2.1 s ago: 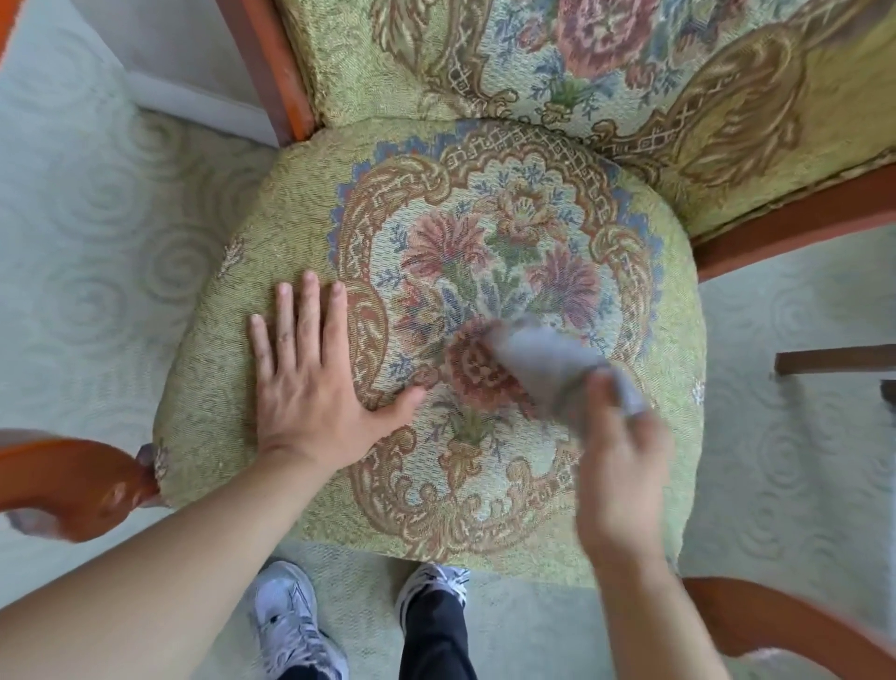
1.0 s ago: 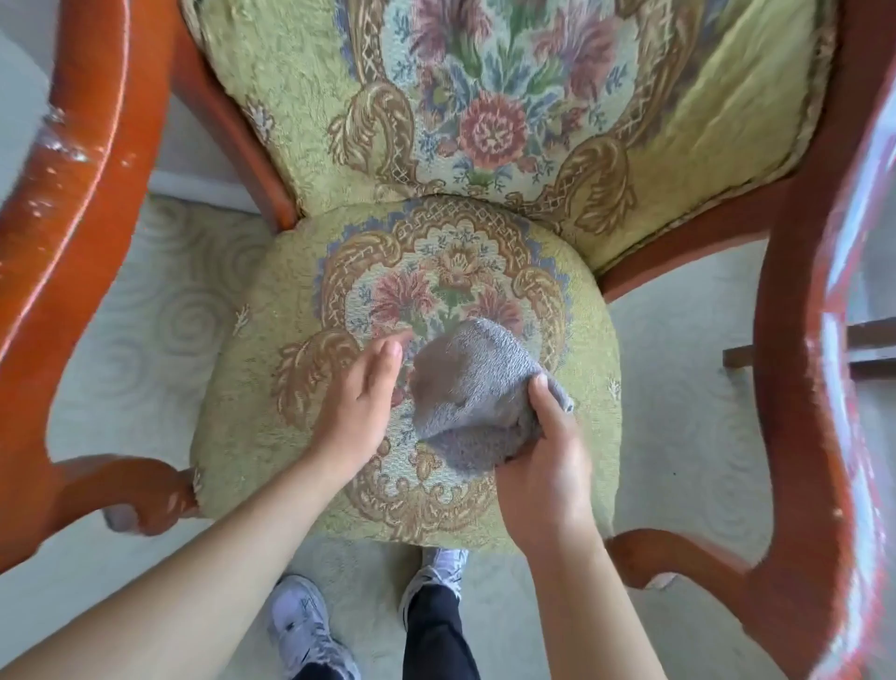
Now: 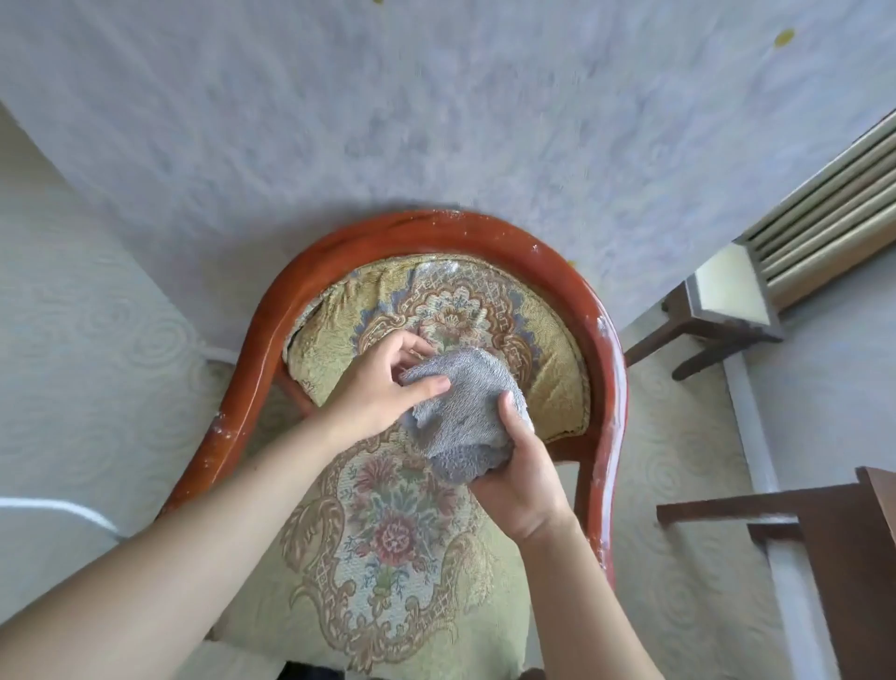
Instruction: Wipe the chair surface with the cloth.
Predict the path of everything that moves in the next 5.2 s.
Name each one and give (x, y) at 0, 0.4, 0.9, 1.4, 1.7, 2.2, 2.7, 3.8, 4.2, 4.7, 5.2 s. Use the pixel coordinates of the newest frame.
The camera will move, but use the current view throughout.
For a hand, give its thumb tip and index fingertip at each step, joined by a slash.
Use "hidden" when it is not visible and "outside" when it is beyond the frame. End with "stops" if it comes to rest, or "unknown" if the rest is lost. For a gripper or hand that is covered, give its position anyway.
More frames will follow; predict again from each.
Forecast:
gray cloth: (465, 412) (514, 332) (633, 276) (522, 241) (421, 222) (550, 249) (404, 219) (500, 318) (520, 305) (479, 285) (459, 281)
left hand: (448, 382)/(433, 359) (403, 268)/(368, 222) (416, 255)/(385, 233) (414, 251)/(378, 234) (380, 235)/(369, 234) (418, 243)/(378, 232) (376, 250)/(364, 244) (421, 257)/(375, 226) (417, 267)/(376, 222) (408, 256)/(377, 220) (408, 256)/(375, 221)
right hand: (497, 394)/(457, 388) (554, 319)/(529, 320) (648, 264)/(635, 270) (480, 242)/(507, 226) (381, 242)/(396, 206) (535, 263)/(556, 239) (379, 238)/(385, 217) (509, 319)/(491, 317) (496, 301)/(521, 297) (443, 287)/(463, 273) (453, 284)/(442, 269)

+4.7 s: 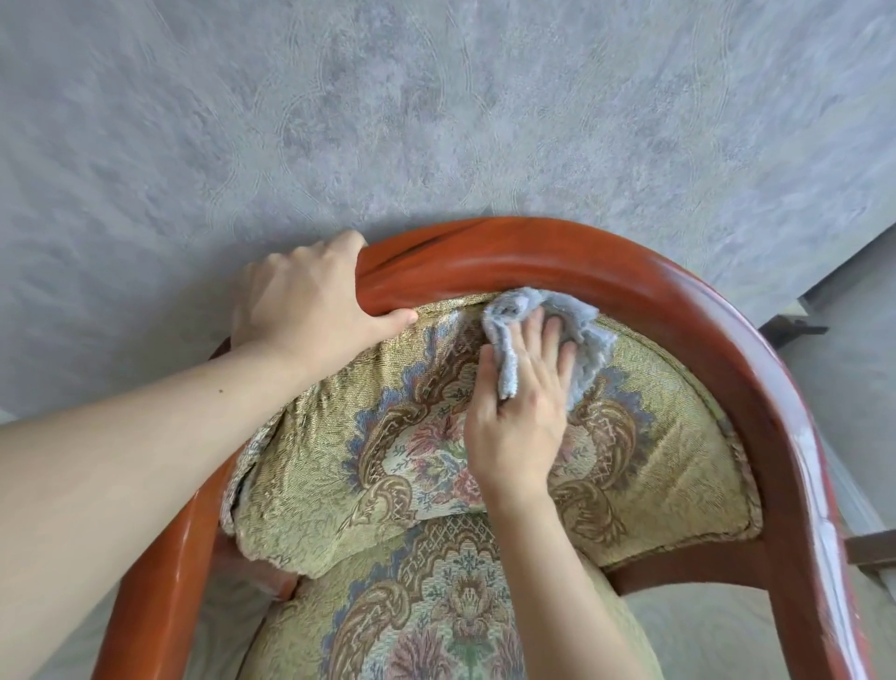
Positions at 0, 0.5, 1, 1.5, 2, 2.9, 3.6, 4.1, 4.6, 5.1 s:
gray cloth: (549, 334) (530, 332) (570, 346) (495, 335) (497, 336) (553, 347) (597, 357) (503, 331) (459, 339) (513, 257)
right hand: (490, 347)/(512, 319) (520, 341)/(493, 317) (521, 358)/(544, 327) (470, 386)/(459, 340) (442, 351)/(455, 322) (568, 388)/(562, 348) (621, 406)/(624, 357) (500, 393)/(498, 332) (438, 407)/(440, 344) (479, 311)/(487, 254)

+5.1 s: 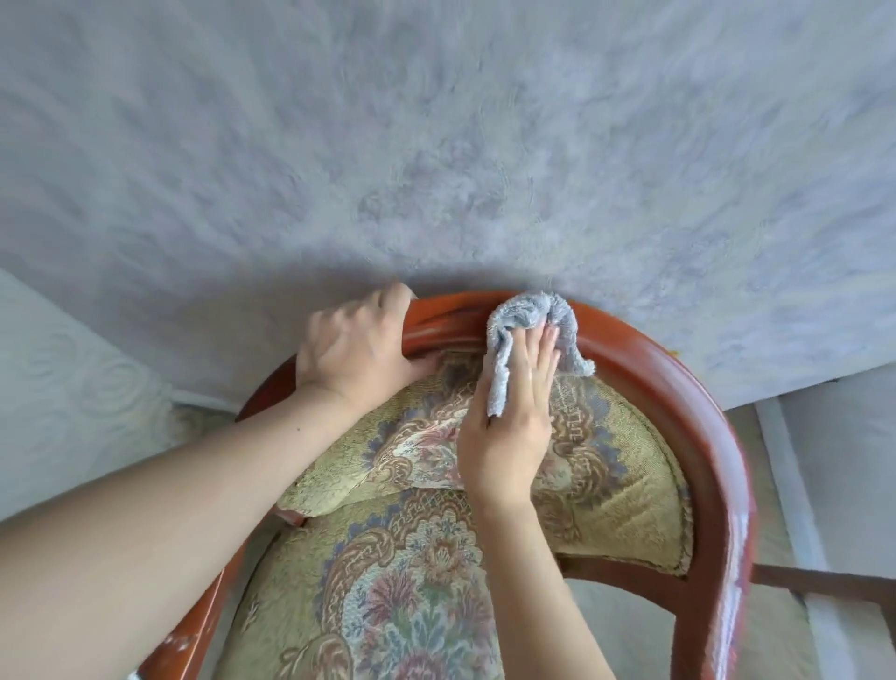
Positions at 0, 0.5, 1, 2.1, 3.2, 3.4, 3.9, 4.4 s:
gray cloth: (535, 336) (529, 427) (403, 601) (210, 520) outside outside outside outside
left hand: (440, 359)/(398, 312) (454, 375)/(415, 309) outside outside outside outside outside outside
right hand: (496, 377)/(514, 325) (549, 423)/(549, 411) (400, 580)/(415, 576) (184, 549)/(209, 482) outside outside outside outside

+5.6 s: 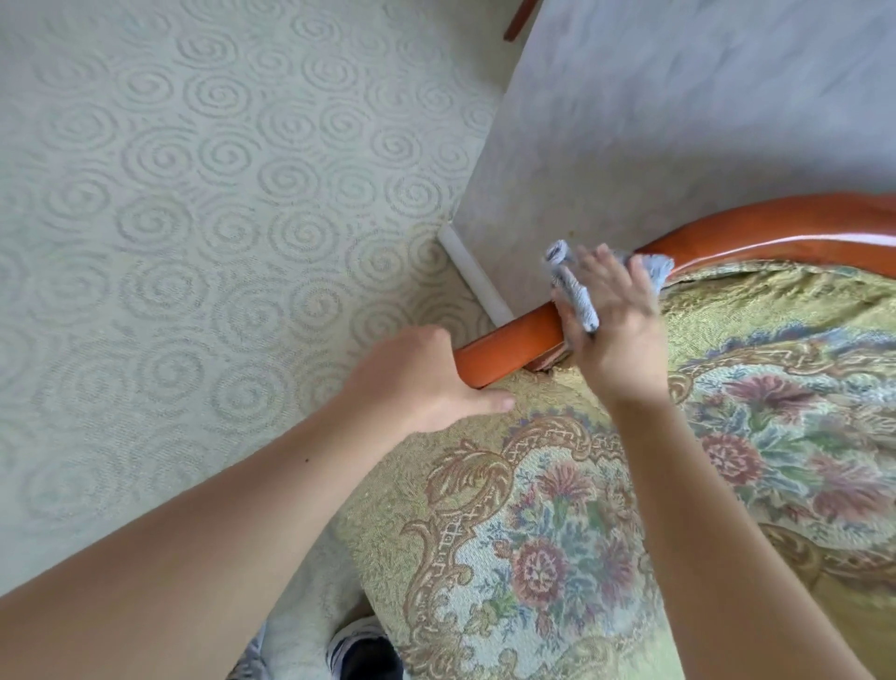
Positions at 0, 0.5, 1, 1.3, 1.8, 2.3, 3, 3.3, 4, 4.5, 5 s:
gray cloth: (602, 280) (531, 318) (846, 193) (586, 285) (568, 281) (456, 346) (574, 283) (824, 209) outside outside outside
left hand: (514, 405)/(441, 376) (502, 390)/(439, 384) (512, 380)/(447, 385) (507, 382)/(442, 386) (511, 391)/(472, 383) (435, 432)/(399, 419) (439, 429)/(401, 416) (457, 438)/(420, 417) (796, 288)/(767, 193) outside outside
right hand: (566, 292)/(573, 261) (505, 337)/(500, 297) (797, 189)/(813, 161) (551, 295)/(550, 265) (551, 266)/(563, 242) (430, 365)/(430, 314) (544, 298)/(551, 263) (780, 211)/(802, 182) outside outside outside

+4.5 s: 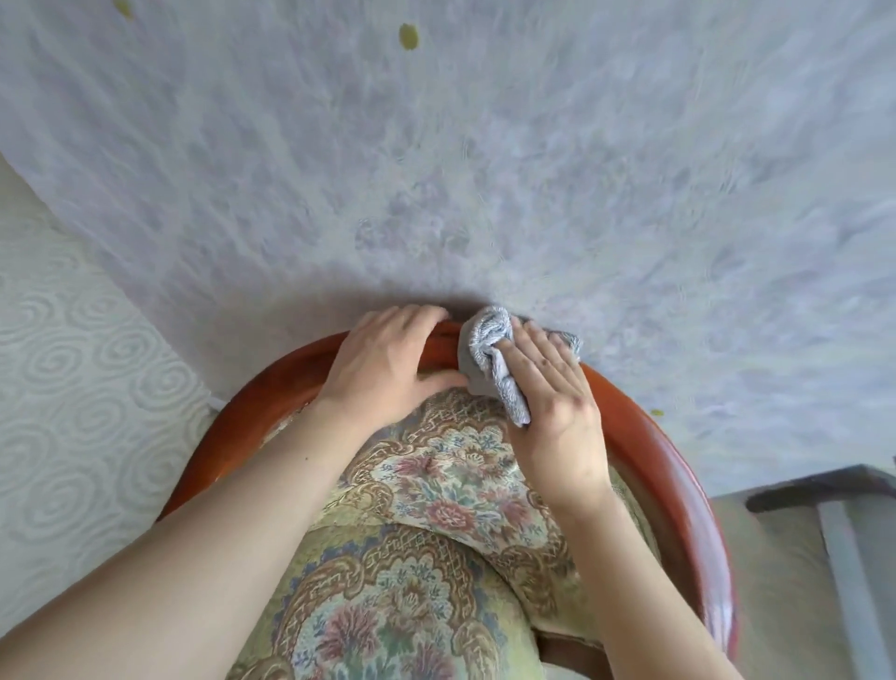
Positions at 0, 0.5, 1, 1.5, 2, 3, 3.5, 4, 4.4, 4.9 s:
gray cloth: (507, 358) (692, 417) outside (696, 483) (722, 525) outside outside outside outside outside
left hand: (471, 382)/(440, 319) (476, 374)/(449, 316) (657, 505)/(680, 430) (663, 459)/(640, 438) (663, 480)/(639, 439) (671, 523)/(651, 441) outside outside outside outside
right hand: (525, 406)/(506, 340) (744, 401)/(728, 389) outside (665, 470)/(690, 446) (685, 500)/(706, 487) outside outside outside outside outside

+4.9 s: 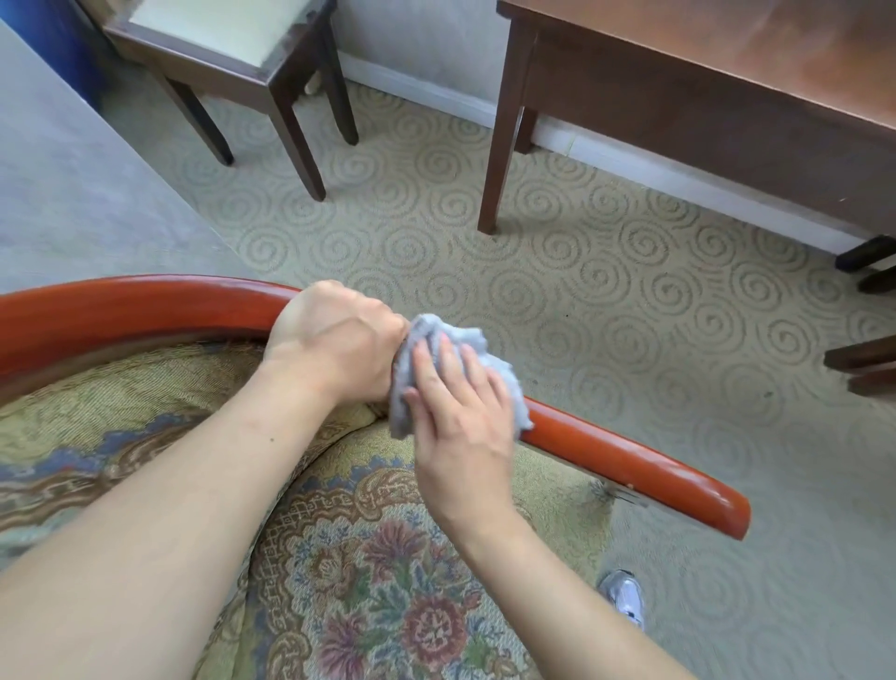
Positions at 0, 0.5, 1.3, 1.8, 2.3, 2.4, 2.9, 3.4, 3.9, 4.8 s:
gray cloth: (455, 376) (494, 395) (575, 430) (687, 475) (443, 367) (497, 402) (479, 389) (676, 470) (470, 387) outside
left hand: (422, 360)/(387, 346) (440, 395)/(388, 343) (456, 420)/(391, 355) (454, 420)/(389, 360) (417, 361)/(391, 348) (443, 402)/(382, 353) (443, 385)/(387, 350) (446, 416)/(392, 347) (439, 389)/(391, 346) outside
right hand: (417, 388)/(426, 350) (453, 390)/(463, 375) (531, 426)/(539, 402) (706, 478)/(698, 451) (420, 370)/(433, 337) (480, 411)/(491, 377) (450, 383)/(460, 356) (690, 484)/(684, 461) (471, 399)/(476, 375) outside

